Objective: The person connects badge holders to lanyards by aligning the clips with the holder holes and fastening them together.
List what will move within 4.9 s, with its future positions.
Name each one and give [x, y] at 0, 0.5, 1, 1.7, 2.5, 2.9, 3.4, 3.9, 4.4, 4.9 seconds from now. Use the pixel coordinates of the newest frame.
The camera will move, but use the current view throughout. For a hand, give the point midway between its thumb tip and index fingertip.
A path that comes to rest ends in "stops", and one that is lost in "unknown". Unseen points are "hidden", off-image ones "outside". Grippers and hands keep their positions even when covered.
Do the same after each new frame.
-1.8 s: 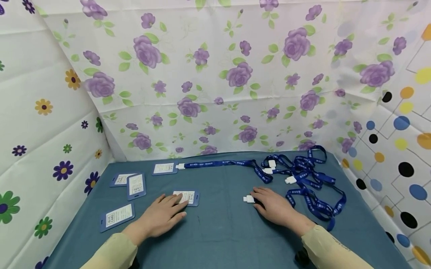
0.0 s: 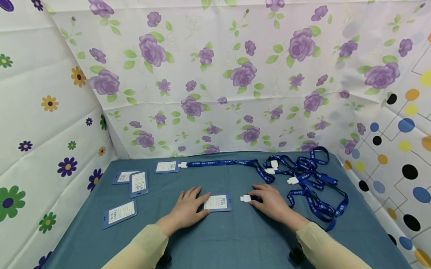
blue badge holder: [215, 202] [224, 203] stops

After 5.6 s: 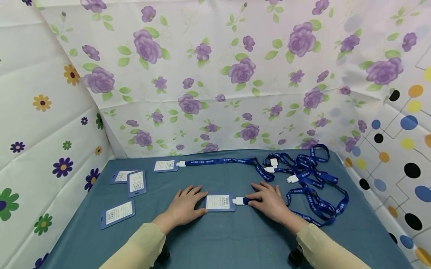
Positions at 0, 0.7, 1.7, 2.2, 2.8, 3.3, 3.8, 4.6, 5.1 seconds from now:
blue badge holder: [220, 203] [186, 200] [179, 198] [170, 191] [163, 184] hidden hidden [163, 179] [163, 180]
blue lanyard with white clip: [305, 200] [268, 200] [258, 199] [249, 195] [238, 186] [235, 178] [233, 170] stops
left hand: [205, 199] [173, 198] [191, 215] [181, 205] [174, 195] unknown
right hand: [244, 198] [246, 197] [261, 211] [250, 206] [239, 195] [234, 185] [231, 176] unknown

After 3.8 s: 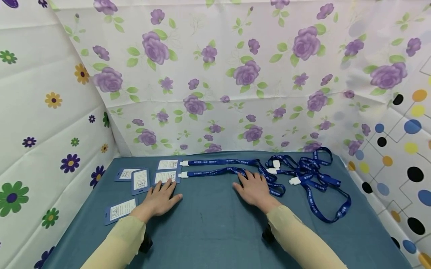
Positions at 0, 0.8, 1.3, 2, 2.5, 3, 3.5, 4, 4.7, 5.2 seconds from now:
blue lanyard with white clip: [318, 169] [318, 169] [318, 169] [318, 169] [322, 167] [322, 167] [321, 166] [321, 166] [321, 154] [353, 133]

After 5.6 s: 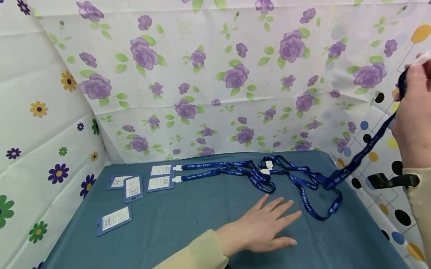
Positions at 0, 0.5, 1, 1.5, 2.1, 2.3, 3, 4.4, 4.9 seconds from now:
blue lanyard with white clip: [339, 163] [337, 203] [312, 211] [310, 211] stops
blue badge holder: [114, 220] [114, 220] [114, 220] [114, 220] [114, 220] [114, 220] [114, 219] hidden [176, 209]
left hand: [292, 223] [231, 222] unknown

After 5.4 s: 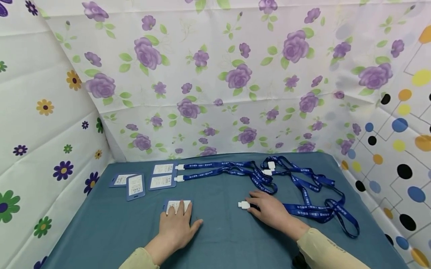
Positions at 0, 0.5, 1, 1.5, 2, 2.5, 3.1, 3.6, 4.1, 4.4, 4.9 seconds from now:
blue badge holder: [178, 208] [183, 208] [184, 207] [190, 208] [190, 207] [192, 208] [194, 207] [193, 207] [199, 208] [199, 208] [204, 209]
left hand: [195, 210] [194, 217] [198, 211] [198, 214] [201, 214] [200, 213] [201, 219] [204, 219] [197, 219] [199, 218] [203, 221]

